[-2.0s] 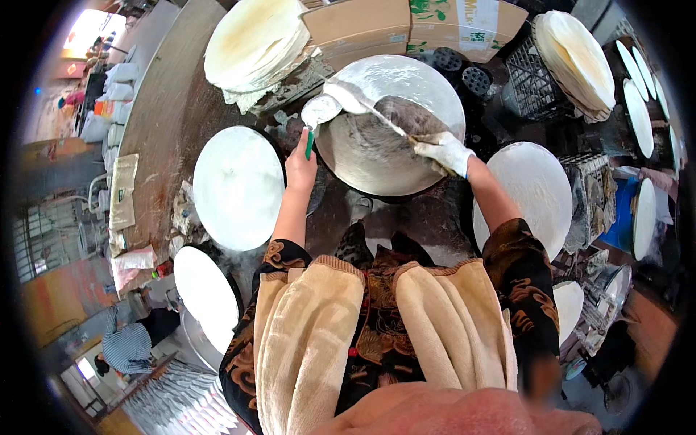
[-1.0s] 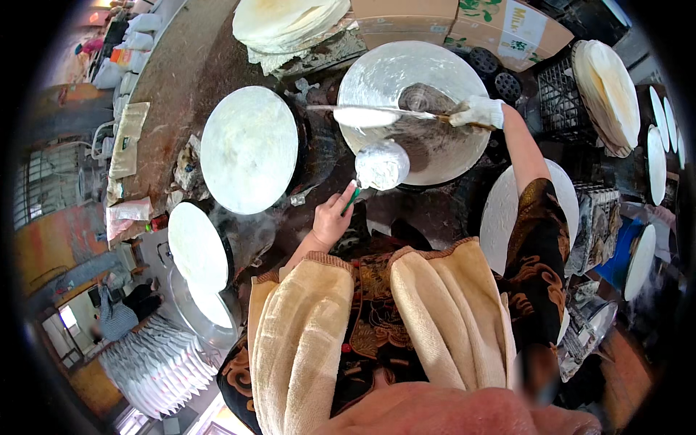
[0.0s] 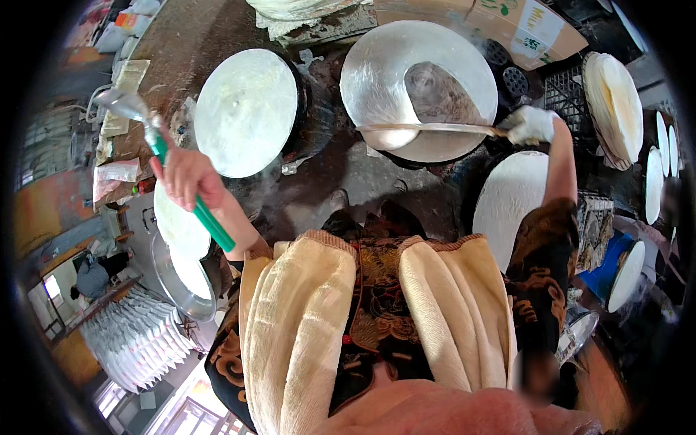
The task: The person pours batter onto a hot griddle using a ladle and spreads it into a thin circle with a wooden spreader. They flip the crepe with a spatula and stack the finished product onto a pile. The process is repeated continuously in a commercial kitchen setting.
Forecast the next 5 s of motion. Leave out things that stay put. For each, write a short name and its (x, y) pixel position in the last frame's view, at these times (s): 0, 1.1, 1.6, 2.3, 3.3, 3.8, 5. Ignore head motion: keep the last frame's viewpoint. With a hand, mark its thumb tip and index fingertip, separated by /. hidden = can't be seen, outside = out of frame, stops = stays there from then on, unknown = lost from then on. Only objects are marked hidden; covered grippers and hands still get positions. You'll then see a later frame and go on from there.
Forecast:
metal ladle with green handle: (154, 133) (143, 164) (182, 136) (211, 117) (323, 143) (334, 143) (395, 91)
long flat wooden spreader: (437, 127) (403, 111) (421, 122) (465, 115) (457, 117) (491, 115) (424, 111)
left hand: (151, 162)/(160, 114) (145, 184)/(148, 157) (178, 163)/(193, 128) (202, 148)/(227, 112) (318, 142)/(302, 163) (333, 148)/(315, 165) (404, 98)/(403, 101)
right hand: (514, 140)/(510, 136) (400, 162)/(409, 161) (427, 166)/(436, 163) (473, 176)/(478, 178) (449, 142)/(449, 132) (473, 155)/(475, 146) (415, 159)/(420, 146)

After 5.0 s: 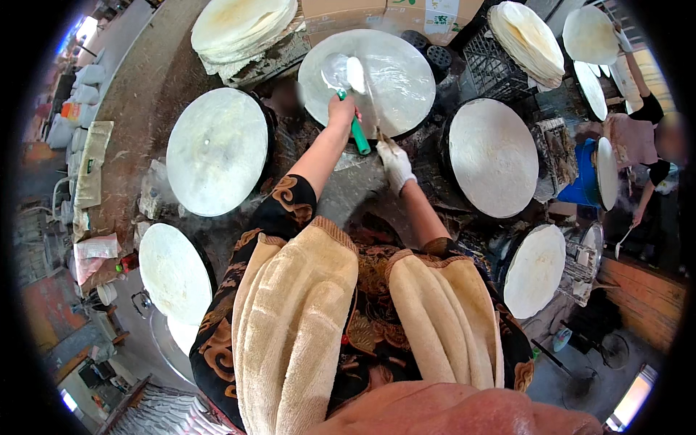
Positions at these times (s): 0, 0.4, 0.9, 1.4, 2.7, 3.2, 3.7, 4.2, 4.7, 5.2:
metal ladle with green handle: (343, 92) (330, 87) (240, 195) (205, 173) (220, 336) (252, 362) (297, 361) (302, 360) (301, 359) (283, 373)
long flat wooden spreader: (372, 100) (372, 110) (257, 139) (247, 158) (215, 251) (259, 376) (305, 367) (309, 365) (307, 365) (291, 379)
left hand: (352, 95)/(352, 98) (336, 91)/(330, 107) (251, 202)/(249, 200) (212, 169)/(213, 171) (221, 330)/(224, 332) (261, 359)/(267, 362) (302, 358)/(305, 358) (305, 356)/(314, 356) (304, 356)/(310, 356) (290, 369)/(298, 371)
right hand: (379, 141)/(379, 132) (384, 153)/(386, 140) (305, 168)/(302, 155) (291, 186)/(288, 176) (273, 231)/(261, 221) (265, 354)/(265, 349) (240, 251)/(246, 246) (235, 240)/(239, 236) (235, 242)/(239, 240) (188, 311)/(185, 305)

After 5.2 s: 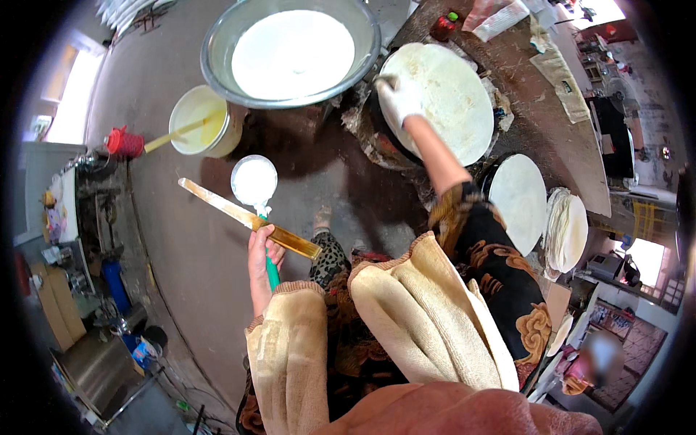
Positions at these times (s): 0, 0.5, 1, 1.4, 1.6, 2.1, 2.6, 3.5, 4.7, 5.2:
metal ladle with green handle: (261, 210) (270, 209) (334, 174) (444, 197) (472, 206) (514, 204) (490, 210) (292, 78) outside (295, 10)
long flat wooden spreader: (249, 220) (256, 218) (316, 178) (430, 203) (461, 210) (506, 210) (483, 216) (325, 57) outside (362, 64)
thin round crepe: (438, 104) (435, 121) (537, 205) (559, 228) (585, 241) (597, 254) (582, 253) (581, 233) stops
left hand: (270, 226)/(266, 236) (278, 226)/(273, 242) (335, 197)/(325, 203) (433, 214)/(418, 231) (459, 221)/(449, 234) (503, 216)/(498, 229) (479, 222)/(475, 236) (295, 76)/(296, 84) outside (295, 12)/(278, 18)
right hand: (380, 83)/(382, 79) (435, 72)/(425, 66) (608, 223)/(610, 211) (618, 244)/(617, 236) (627, 266)/(629, 267) (587, 278)/(589, 270) (563, 277)/(572, 270) (353, 97)/(354, 89) (370, 15)/(359, 18) (400, 107)/(389, 118)

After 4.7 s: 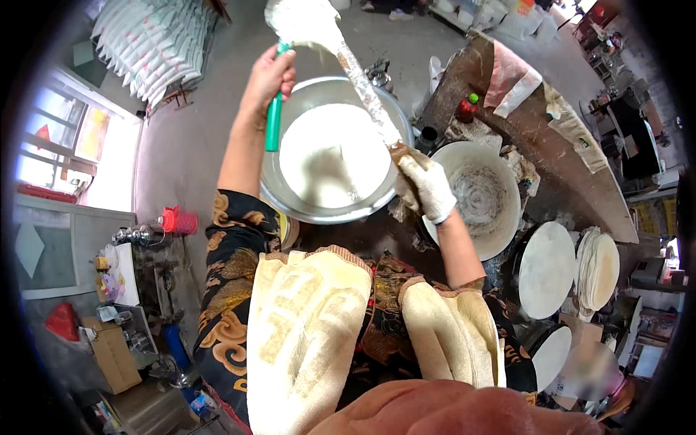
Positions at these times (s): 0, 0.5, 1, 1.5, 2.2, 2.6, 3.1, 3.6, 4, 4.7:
metal ladle with green handle: (286, 43) (331, 135) (443, 167) (493, 218) (487, 166) (475, 164) (449, 155) (418, 165) (403, 199) (343, 176)
long flat wooden spreader: (370, 98) (400, 184) (486, 249) (501, 247) (491, 210) (483, 205) (472, 195) (465, 196) (465, 193) (480, 189)
left hand: (294, 50)/(297, 49) (331, 138)/(317, 147) (439, 171)/(421, 173) (493, 224)/(490, 224) (466, 166)/(489, 164) (452, 163)/(475, 157) (425, 166)/(444, 153) (400, 186)/(413, 165) (389, 219)/(399, 198) (360, 190)/(337, 174)
right hand: (406, 158)/(394, 154) (436, 224)/(428, 231) (487, 309)/(499, 298) (482, 284)/(474, 277) (471, 235)/(469, 231) (458, 235)/(462, 230) (461, 234)/(456, 236) (479, 241)/(473, 241) (494, 229)/(488, 230) (510, 215)/(502, 214)

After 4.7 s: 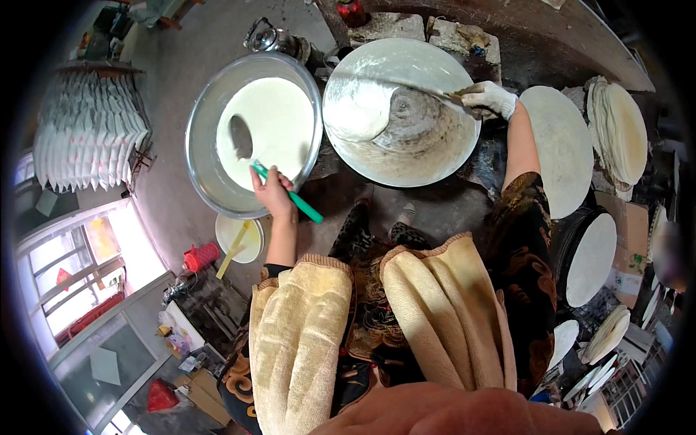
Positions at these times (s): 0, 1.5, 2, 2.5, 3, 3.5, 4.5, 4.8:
metal ladle with green handle: (254, 164) (252, 191) (255, 178) (269, 168) (286, 163) (286, 160) (308, 153) (312, 161)
long flat wooden spreader: (411, 87) (427, 166) (402, 144) (370, 139) (379, 150) (403, 152) (467, 116) (469, 129)
left hand: (275, 168)/(253, 164) (250, 186)/(256, 193) (253, 174)/(253, 185) (263, 168)/(262, 184) (284, 163)/(278, 183) (283, 163)/(279, 183) (300, 161)/(309, 168) (303, 166)/(299, 186)
right hand: (464, 102)/(458, 102) (459, 230)/(459, 222) (406, 205)/(413, 201) (393, 189)/(399, 186) (408, 202)/(413, 199) (434, 206)/(439, 201) (489, 175)/(495, 172) (458, 172)/(469, 158)

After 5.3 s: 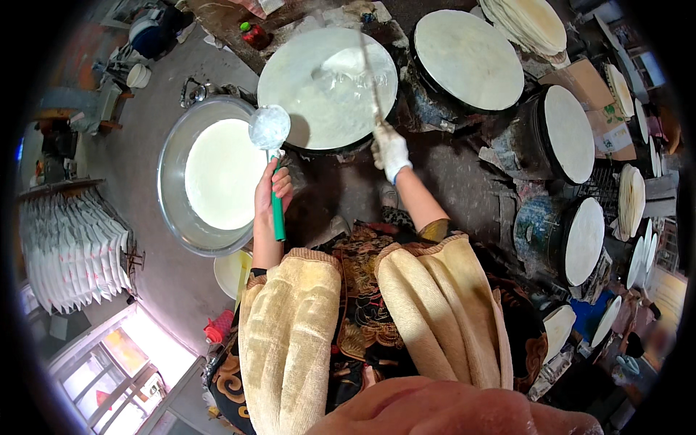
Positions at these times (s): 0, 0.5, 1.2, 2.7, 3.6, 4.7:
metal ladle with green handle: (273, 153) (280, 118) (302, 105) (484, 255) (503, 244) (441, 108)
long flat wooden spreader: (371, 85) (347, 90) (323, 102) (476, 258) (496, 248) (436, 117)
thin round crepe: (557, 332) (557, 332) (557, 332) (557, 332) (570, 320) (576, 129)
left hand: (272, 159)/(275, 168) (282, 116)/(280, 128) (312, 105)/(313, 108) (479, 257)/(472, 263) (499, 245)/(491, 255) (443, 119)/(438, 126)
right hand: (376, 125)/(376, 122) (381, 110)/(375, 107) (347, 142)/(343, 141) (530, 331)/(526, 328) (571, 333)/(568, 335) (605, 121)/(605, 118)

